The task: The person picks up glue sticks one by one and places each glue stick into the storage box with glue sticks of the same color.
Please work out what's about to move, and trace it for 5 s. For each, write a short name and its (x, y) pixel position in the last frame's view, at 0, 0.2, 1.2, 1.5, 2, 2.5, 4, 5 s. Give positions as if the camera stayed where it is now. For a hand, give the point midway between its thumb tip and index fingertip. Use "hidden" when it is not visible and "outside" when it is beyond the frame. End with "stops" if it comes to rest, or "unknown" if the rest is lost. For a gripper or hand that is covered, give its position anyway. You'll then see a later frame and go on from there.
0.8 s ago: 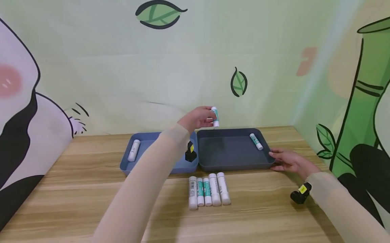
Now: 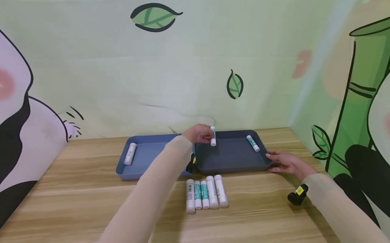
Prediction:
green and white glue stick: (213, 136) (213, 138) (211, 146) (212, 147) (216, 147) (240, 143) stops
left hand: (211, 131) (210, 136) (209, 143) (209, 143) (212, 140) (213, 119) (194, 120) (181, 165)

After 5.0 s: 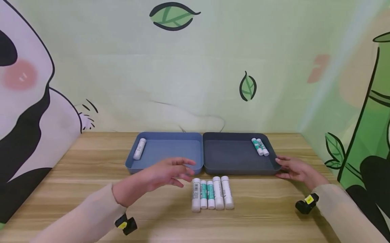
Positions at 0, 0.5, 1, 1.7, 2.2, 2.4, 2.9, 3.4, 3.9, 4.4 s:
white glue stick: (196, 194) (196, 194) (196, 194) (196, 194) (196, 194) (196, 194) (196, 194) (197, 195) (194, 194) (192, 174)
left hand: (191, 163) (186, 183) (190, 183) (194, 186) (194, 184) (195, 183) (194, 184) (196, 184) (194, 182) (191, 163)

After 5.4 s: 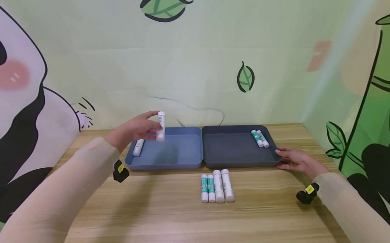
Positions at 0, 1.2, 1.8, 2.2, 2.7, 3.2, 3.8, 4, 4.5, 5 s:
white glue stick: (161, 126) (161, 129) (160, 133) (157, 139) (158, 142) (158, 144) (149, 145) stops
left hand: (162, 119) (164, 124) (163, 130) (161, 137) (159, 142) (159, 144) (161, 131) (166, 126) (171, 121) (178, 133)

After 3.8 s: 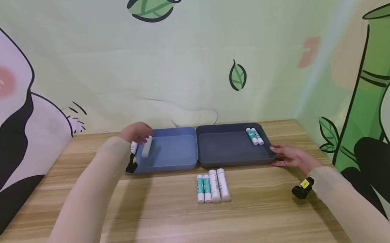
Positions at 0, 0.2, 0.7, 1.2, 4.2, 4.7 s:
green and white glue stick: (200, 188) (200, 188) (200, 188) (200, 188) (200, 188) (199, 171)
left hand: (155, 133) (160, 127) (164, 122) (171, 134) (197, 179) (197, 163)

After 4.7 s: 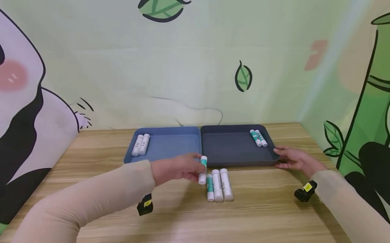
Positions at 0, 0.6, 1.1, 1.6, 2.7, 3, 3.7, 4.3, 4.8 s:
green and white glue stick: (203, 170) (208, 137) (212, 119) (219, 108) (225, 124) (222, 131) (219, 139) (219, 143) (251, 137)
left hand: (202, 162) (207, 131) (211, 115) (218, 106) (223, 121) (220, 129) (217, 138) (218, 140) (220, 126)

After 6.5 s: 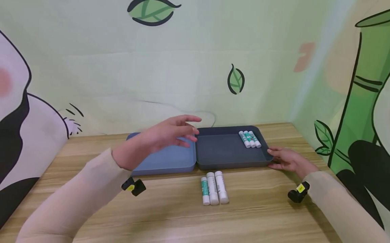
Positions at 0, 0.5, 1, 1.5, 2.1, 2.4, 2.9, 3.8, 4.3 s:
green and white glue stick: (205, 191) (205, 191) (205, 191) (205, 191) (205, 191) (205, 190) (205, 190) (203, 185) (203, 151)
left hand: (196, 125) (191, 157) (193, 177) (196, 179) (200, 179) (201, 179) (203, 181) (200, 175) (199, 144)

